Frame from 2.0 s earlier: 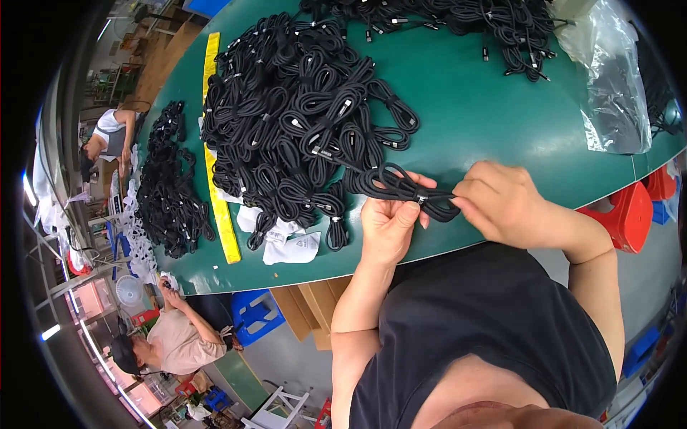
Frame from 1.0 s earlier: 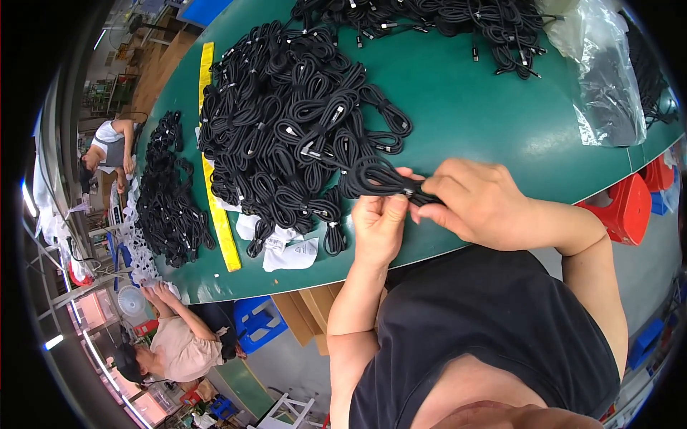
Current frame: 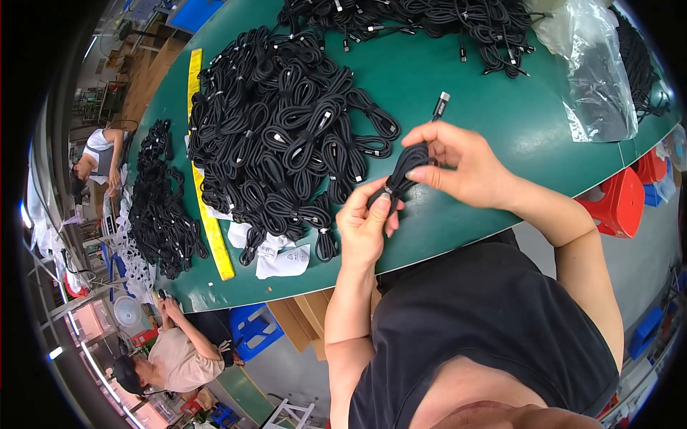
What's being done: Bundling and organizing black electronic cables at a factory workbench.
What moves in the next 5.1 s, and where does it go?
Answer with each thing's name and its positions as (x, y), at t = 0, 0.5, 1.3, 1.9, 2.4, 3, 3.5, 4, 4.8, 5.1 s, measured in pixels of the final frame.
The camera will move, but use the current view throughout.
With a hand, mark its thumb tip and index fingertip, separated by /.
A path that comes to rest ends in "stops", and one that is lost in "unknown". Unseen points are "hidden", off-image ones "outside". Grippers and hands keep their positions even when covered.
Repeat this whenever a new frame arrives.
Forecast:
coiled black cable bundle: (397, 182) (352, 185) (372, 189) (376, 188) (377, 192) (375, 188) (376, 194) (410, 175) (422, 178) (434, 175)
left hand: (386, 196)/(387, 178) (351, 190)/(362, 169) (377, 197)/(379, 171) (391, 195)/(386, 169) (394, 201)/(387, 174) (390, 197)/(388, 173) (367, 194)/(387, 182) (410, 236)/(391, 169) (411, 211)/(407, 183) (422, 208)/(425, 187)
right hand: (416, 176)/(406, 146) (441, 208)/(428, 206) (428, 193)/(429, 184) (432, 184)/(425, 177) (423, 191)/(427, 185) (421, 197)/(417, 187) (415, 183)/(413, 156) (407, 143)/(404, 135) (419, 129)/(411, 144) (419, 109)/(405, 139)

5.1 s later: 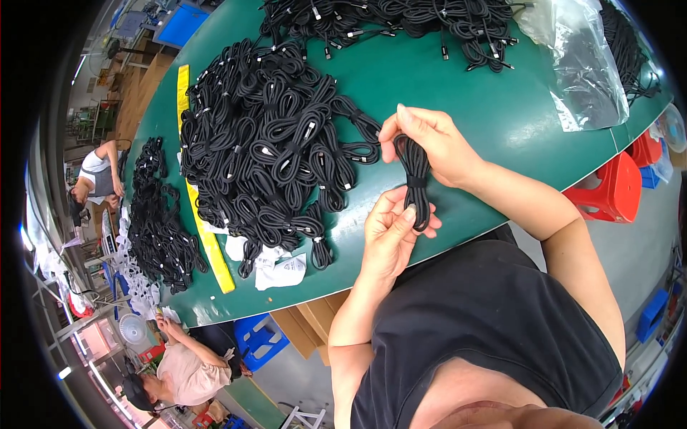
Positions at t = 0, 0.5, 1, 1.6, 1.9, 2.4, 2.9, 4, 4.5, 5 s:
coiled black cable bundle: (415, 180) (410, 167) (414, 172) (347, 162) stops
coiled black cable bundle: hidden hidden hidden (434, 74) (390, 165) (368, 175) (385, 174) (407, 192) (390, 177) (387, 179)
left hand: (411, 211)/(413, 189) (408, 195)/(403, 179) (397, 196)/(407, 187) (376, 205)/(354, 178) (415, 184)/(399, 153) (369, 178)/(371, 154) (386, 175)/(402, 165) (377, 186)/(419, 185) (388, 200)/(419, 176) (389, 197)/(372, 181)
right hand: (399, 113)/(388, 144) (406, 75)/(388, 108) (383, 102)/(384, 116) (429, 88)/(427, 52) (402, 183)/(387, 142) (427, 189)/(424, 175) (414, 188)/(420, 190) (391, 164)/(406, 161) (375, 160)/(369, 144) (396, 170)/(390, 149)

